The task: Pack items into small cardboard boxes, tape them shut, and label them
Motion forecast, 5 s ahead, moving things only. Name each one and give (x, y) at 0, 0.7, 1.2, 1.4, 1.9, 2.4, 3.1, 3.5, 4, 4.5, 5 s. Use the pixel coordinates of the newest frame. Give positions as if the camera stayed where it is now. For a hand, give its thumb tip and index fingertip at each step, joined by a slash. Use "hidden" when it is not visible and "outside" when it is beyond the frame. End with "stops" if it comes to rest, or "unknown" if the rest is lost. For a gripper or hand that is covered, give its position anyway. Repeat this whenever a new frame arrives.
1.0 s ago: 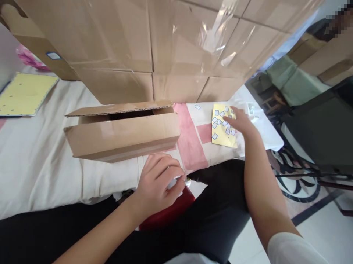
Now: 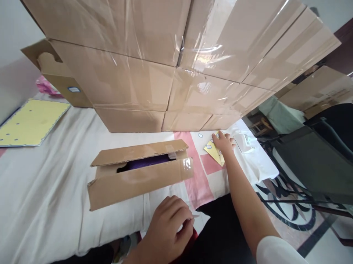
yellow sheet of blue-edged labels: (215, 150) (215, 141) (217, 139) (216, 139) (217, 139) (217, 139) (217, 139) (222, 138) stops
small cardboard box with purple item: (141, 175) (141, 175) (141, 175) (141, 175) (141, 175) (141, 175) (141, 175) (141, 175) (141, 175) (151, 168) (150, 165)
piece of clear tape: (196, 216) (195, 220) (194, 215) (194, 218) (192, 217) (196, 219) (192, 216) (189, 215) (193, 213) (183, 189) (176, 170)
left hand: (187, 217)/(190, 226) (186, 222)/(189, 231) (184, 218)/(187, 226) (184, 220)/(187, 230) (182, 218)/(185, 228) (184, 219)/(187, 228) (181, 215)/(185, 225) (175, 217)/(181, 225) (185, 212)/(191, 217) (171, 157)/(172, 142) (176, 165)/(176, 166)
right hand: (214, 134)/(219, 132) (221, 135)/(220, 132) (219, 134)/(221, 132) (219, 134)/(221, 132) (220, 134)/(222, 132) (221, 134)/(222, 132) (222, 134)/(222, 132) (228, 142)/(223, 139) (197, 215)/(197, 215) (193, 182)/(188, 184) (193, 181)/(185, 181)

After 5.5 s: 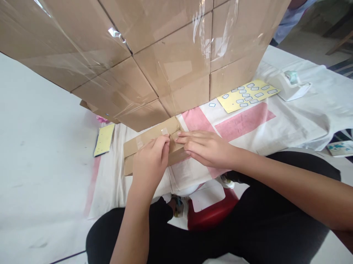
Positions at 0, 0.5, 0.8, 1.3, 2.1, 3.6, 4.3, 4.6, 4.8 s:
small cardboard box with purple item: (156, 147) (154, 149) (155, 149) (151, 150) (151, 150) (153, 149) (165, 147) (192, 125) (207, 116)
piece of clear tape: (164, 133) (165, 135) (164, 136) (162, 138) (162, 138) (162, 138) (162, 138) (209, 116) (223, 104)
blue-edged white label sticker: hidden hidden (193, 133) (186, 145) (184, 144) (185, 144) hidden hidden hidden
left hand: (167, 144)/(169, 143) (177, 153)/(175, 142) (173, 157)/(170, 155) (167, 160)/(164, 160) (167, 160)/(163, 161) (170, 160)/(167, 162) (192, 155)/(192, 156) (220, 139)/(223, 142) (232, 125)/(234, 130)
right hand: (188, 150)/(181, 153) (188, 151)/(182, 154) (193, 131)/(195, 133) (184, 145)/(186, 143) (180, 143)/(185, 144) (196, 121)/(194, 126) (204, 120)/(202, 129) (240, 100)/(233, 110) (257, 89)/(249, 98)

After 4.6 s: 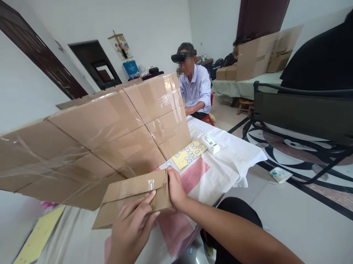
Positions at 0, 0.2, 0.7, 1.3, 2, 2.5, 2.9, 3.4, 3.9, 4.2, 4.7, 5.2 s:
small cardboard box with purple item: (135, 198) (147, 186) (140, 184) (209, 152) (237, 133) (212, 122) (196, 120) (198, 122) (198, 122) hidden hidden hidden
piece of clear tape: (151, 184) (159, 173) (152, 171) (227, 149) hidden hidden hidden hidden hidden hidden hidden hidden
blue-edged white label sticker: hidden hidden hidden hidden (252, 143) (225, 129) (207, 124) hidden hidden hidden hidden hidden
small cardboard box with notched flaps: (41, 193) (41, 193) (41, 193) (41, 193) (41, 193) (41, 193) (41, 193) (41, 193) (41, 193) (41, 193) (45, 187) (56, 185)
left hand: (153, 208)/(153, 212) (159, 194)/(159, 198) (153, 194)/(150, 197) (225, 171)/(225, 175) (242, 138)/(243, 135) (222, 128)/(219, 123) (207, 123)/(205, 121) (177, 165)/(181, 164) (17, 236)/(10, 235) (41, 207)/(31, 204) (38, 205)/(37, 207) (34, 207)/(41, 205)
right hand: (168, 168)/(166, 176) (176, 160)/(174, 166) (171, 158)/(168, 165) (256, 142)/(242, 150) (257, 153)/(259, 150) (251, 154)/(259, 152) (253, 153)/(260, 152) (252, 150)/(259, 148) (159, 180)/(167, 164) (37, 242)/(26, 233) (62, 203)/(72, 188) (62, 202)/(71, 189)

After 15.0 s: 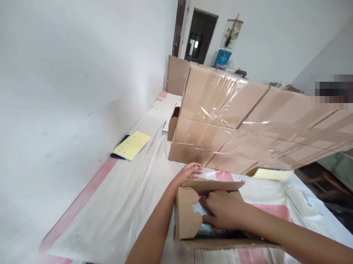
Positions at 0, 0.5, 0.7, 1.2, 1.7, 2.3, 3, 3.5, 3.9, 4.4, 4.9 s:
small cardboard box with notched flaps: (212, 216) (207, 211) (208, 214) (210, 220) (225, 227) (236, 244) (236, 247) (237, 247) (231, 240) (241, 252) (237, 243)
left hand: (198, 166)/(200, 166) (198, 165)/(200, 166) (197, 166)/(199, 167) (199, 166)/(197, 167) (185, 159)/(185, 162) (207, 217)/(206, 196) (201, 205)/(199, 199) (201, 209)/(200, 201) (198, 212)/(192, 197) (228, 250)/(220, 233) (240, 252)/(235, 232)
right hand: (201, 218)/(206, 211) (210, 218)/(209, 216) (239, 215)/(232, 219) (278, 231)/(252, 233) (294, 238)/(264, 236) (288, 236)/(264, 236) (294, 260)/(265, 237) (279, 243)/(287, 219) (268, 236)/(268, 214) (267, 235)/(265, 219) (268, 237)/(264, 222)

